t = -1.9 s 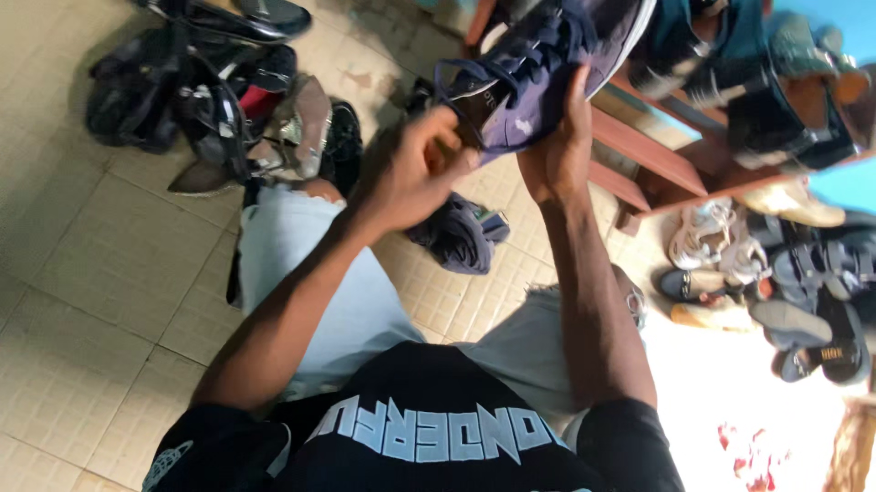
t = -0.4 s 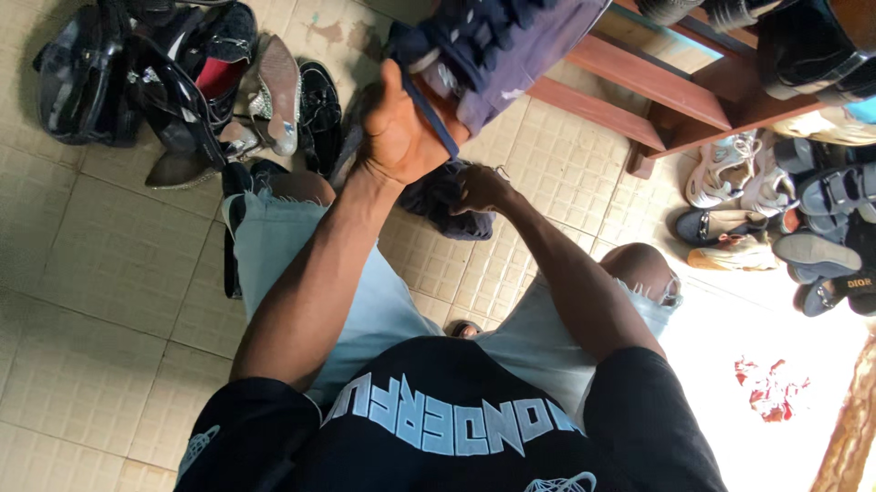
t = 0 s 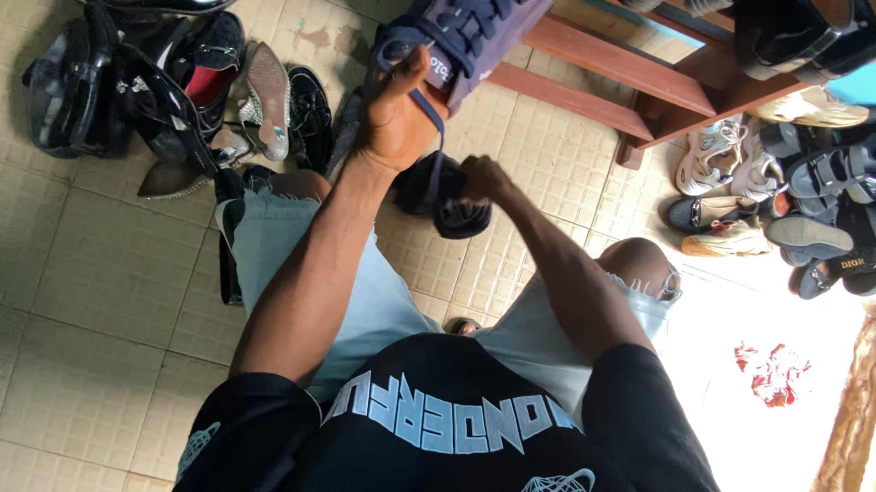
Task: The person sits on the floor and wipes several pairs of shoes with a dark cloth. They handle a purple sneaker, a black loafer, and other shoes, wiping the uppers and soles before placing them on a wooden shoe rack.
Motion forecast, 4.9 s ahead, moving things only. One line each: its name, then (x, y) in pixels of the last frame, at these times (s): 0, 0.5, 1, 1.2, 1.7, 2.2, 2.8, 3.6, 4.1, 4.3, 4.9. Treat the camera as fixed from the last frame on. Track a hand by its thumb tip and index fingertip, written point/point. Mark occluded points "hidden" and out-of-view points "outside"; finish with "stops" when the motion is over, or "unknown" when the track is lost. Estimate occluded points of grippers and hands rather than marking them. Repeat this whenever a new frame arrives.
purple sneaker with white sole: (463, 38) (394, 47) (406, 64) (386, 62) (326, 70) (358, 76) (366, 69) (411, 51) (404, 83) (390, 89) (395, 90)
dark cloth: (449, 198) (496, 125) (532, 93) (530, 85) (498, 86) (449, 86) (464, 94) (571, 106) (526, 92) (444, 108) (445, 95)
left hand: (420, 66)/(442, 18) (446, 71)/(445, 80) (496, 170)/(454, 84) (492, 133)/(454, 64) (424, 50)/(399, 43) (429, 47)/(397, 52) (429, 51)/(427, 38) (282, 37)/outside (476, 192)/(455, 106) (462, 192)/(438, 133) (468, 197)/(446, 101)
right hand: (456, 206)/(467, 179) (567, 119)/(556, 66) (551, 60)/(568, 27) (543, 65)/(561, 42) (574, 85)/(569, 65) (437, 125)/(490, 50) (468, 103)/(480, 58) (640, 35)/(590, 37) (513, 77)/(550, 28) (465, 138)/(456, 73) (456, 130)/(453, 63)

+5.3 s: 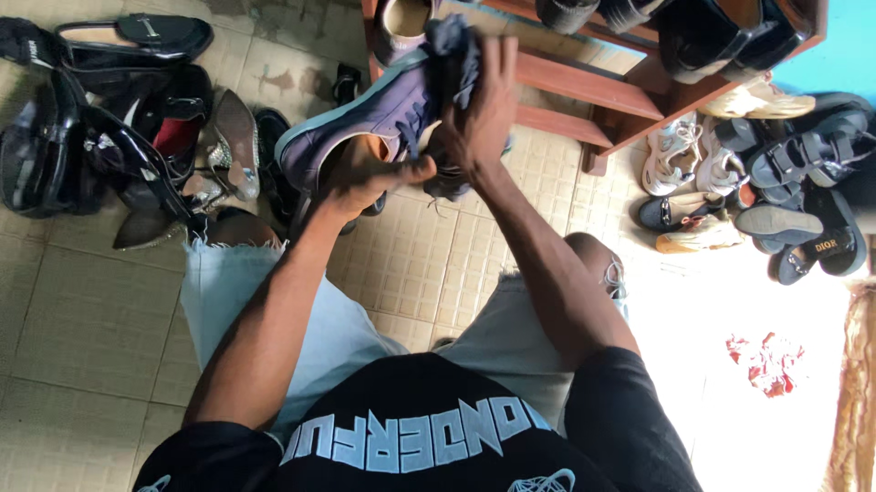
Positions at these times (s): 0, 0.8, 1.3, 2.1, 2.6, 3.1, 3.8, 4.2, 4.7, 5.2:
purple sneaker with white sole: (370, 116) (387, 80) (384, 111) (362, 141) (357, 102) (320, 98) (297, 85) (311, 85) (381, 61) (362, 51)
dark cloth: (452, 89) (407, 108) (434, 144) (447, 100) (411, 100) (406, 147) (390, 178) (376, 197) (442, 144) (400, 125)
left hand: (416, 170)/(423, 115) (328, 79)/(382, 69) (324, 72)/(387, 62) (399, 135)/(410, 119) (265, 77)/(354, 48) (193, 73)/(289, 23) (163, 74)/(243, 7) (195, 54)/(275, 1) (393, 111)/(358, 39) (401, 141)/(348, 62)
right hand: (453, 89)/(480, 37) (416, 133)/(427, 84) (462, 82)/(491, 30) (446, 84)/(453, 38) (416, 115)/(436, 64) (398, 100)/(421, 57) (376, 155)/(368, 143) (358, 170)/(366, 156) (427, 97)/(442, 87) (404, 149)/(402, 106)

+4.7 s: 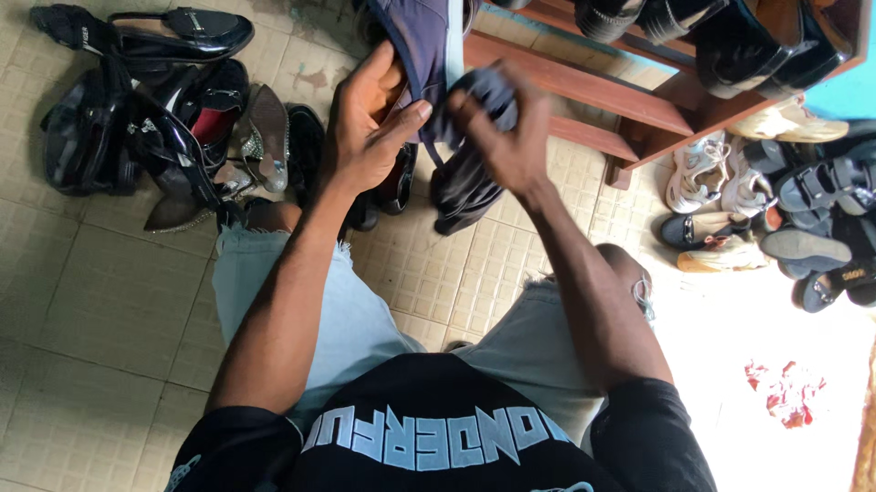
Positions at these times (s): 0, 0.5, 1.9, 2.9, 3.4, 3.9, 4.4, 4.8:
purple sneaker with white sole: (418, 57) (406, 45) (413, 52) (380, 54) (382, 59) (404, 106) (471, 118) (504, 71)
dark cloth: (472, 144) (432, 122) (430, 180) (444, 169) (426, 161) (481, 192) (511, 209) (503, 192)
left hand: (425, 108)/(396, 35) (430, 138)/(385, 58) (411, 122)/(391, 52) (376, 92)/(347, 18) (347, 85)/(332, 13) (437, 158)/(407, 60) (455, 193)/(494, 145) (474, 153)/(509, 118)
right hand: (461, 95)/(476, 86) (434, 146)/(436, 103) (432, 174)/(436, 134) (444, 133)/(446, 98) (426, 161)/(425, 123) (448, 135)/(453, 150) (504, 121)/(498, 144) (517, 118)/(504, 126)

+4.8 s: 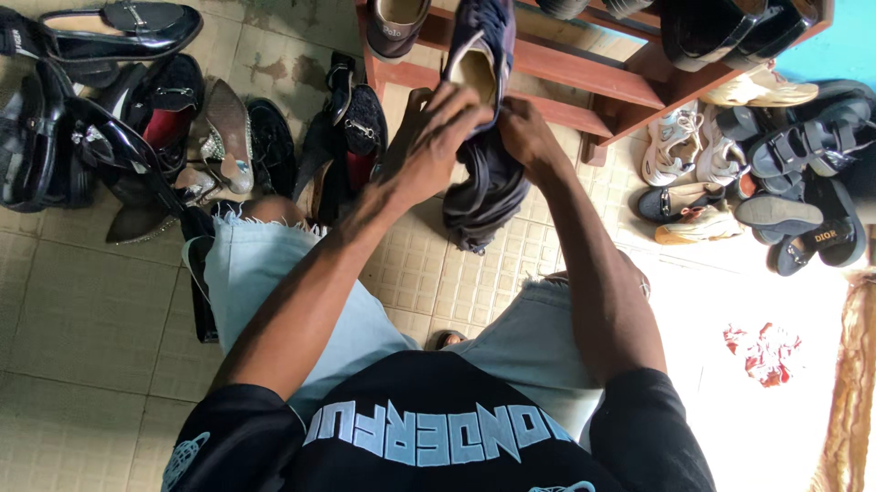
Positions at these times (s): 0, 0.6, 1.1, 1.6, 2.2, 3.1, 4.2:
purple sneaker with white sole: (479, 61) (485, 28) (473, 17) outside stops
dark cloth: (486, 184) (482, 151) (475, 142) (471, 147) (409, 141) (409, 143) (326, 124)
black loafer with metal buckle: (123, 30) (123, 30) (123, 30) (123, 30) (123, 30) hidden outside
left hand: (454, 146)/(488, 110) (445, 171)/(455, 139) (436, 177)/(446, 146) (429, 135)/(417, 99) (392, 72)/(391, 85) (397, 90)/(391, 88) (149, 33)/outside
right hand: (497, 109)/(484, 117) (505, 50)/(502, 59) (490, 37)/(493, 35) (472, 45)/(480, 53) (442, 65)/(432, 74) (397, 99)/(406, 69) (323, 80)/(322, 57)

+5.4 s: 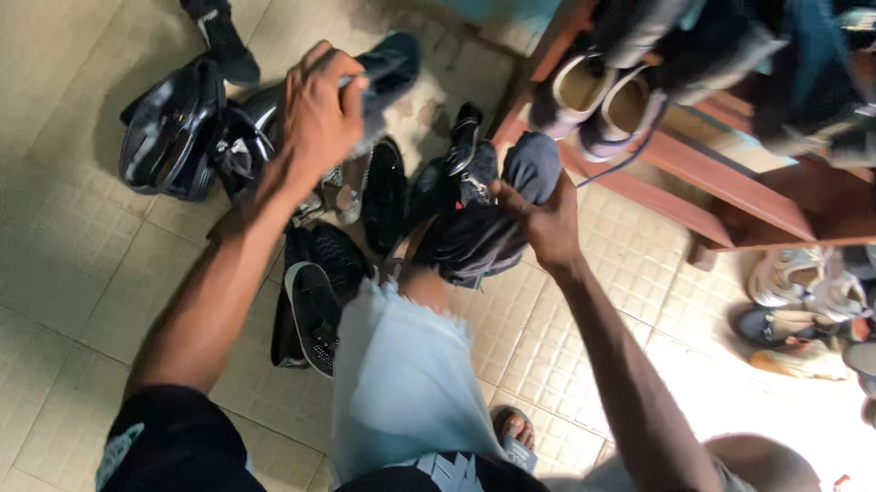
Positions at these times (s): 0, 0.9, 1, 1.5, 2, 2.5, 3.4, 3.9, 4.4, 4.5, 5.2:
dark cloth: (495, 212) (624, 255) (628, 252) (617, 277) (669, 246) (655, 258) (629, 250) (576, 268) (689, 244) (703, 239) (599, 303)
black loafer with metal buckle: (342, 96) (618, 207) (630, 209) (647, 244) (646, 246) (600, 236) (531, 252) (540, 250) (643, 314) (665, 316) (644, 250)
left hand: (358, 83)/(351, 82) (577, 236)/(563, 240) (565, 216)/(564, 210) (517, 184)/(612, 175) (545, 189)/(620, 179) (596, 236)/(581, 209) (582, 335)/(579, 233) (576, 324)/(574, 225) (675, 360)/(664, 242) (677, 336)/(663, 250) (513, 186)/(603, 170)
right hand: (501, 181)/(520, 157) (615, 223)/(641, 203) (616, 223)/(642, 203) (606, 254)/(611, 236) (732, 215)/(733, 192) (677, 206)/(717, 188) (609, 235)/(633, 214) (546, 288)/(573, 252) (716, 202)/(738, 189) (727, 202)/(743, 192) (610, 264)/(647, 246)

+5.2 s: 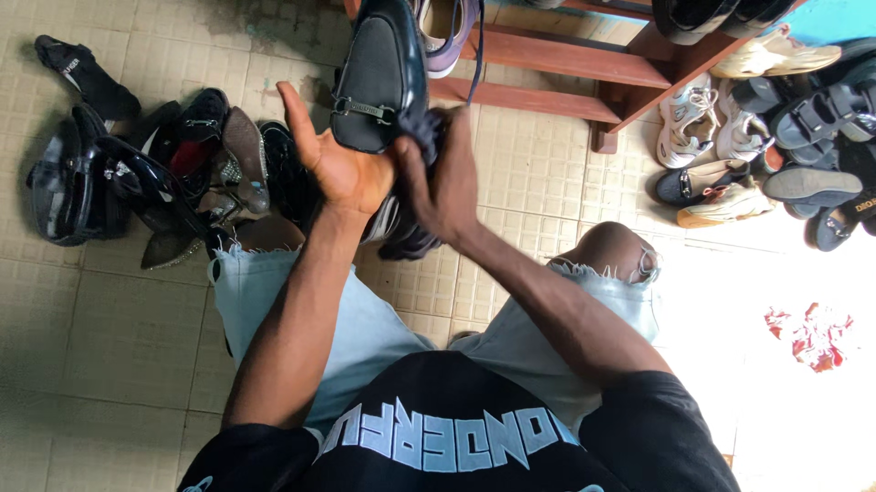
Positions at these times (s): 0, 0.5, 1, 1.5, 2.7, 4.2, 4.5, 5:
dark cloth: (415, 178) (459, 102) (449, 186) (460, 137) (494, 159) (488, 133) (492, 186) (481, 228)
black loafer with metal buckle: (379, 102) (390, 119) (411, 131) (416, 79) (438, 138) (453, 208) (416, 161) (424, 112)
left hand: (283, 92)/(374, 56) (330, 91)/(383, 73) (370, 99)/(405, 82) (345, 59)/(398, 33) (442, 120)/(446, 107) (459, 273)/(451, 254) (476, 167)/(459, 158) (410, 83)/(432, 76)
right hand: (405, 138)/(437, 113) (445, 95)/(470, 78) (483, 82)/(502, 78) (450, 131)/(476, 108) (502, 96)/(516, 91) (462, 106)/(480, 108) (474, 123)/(478, 127) (433, 218)/(447, 208)

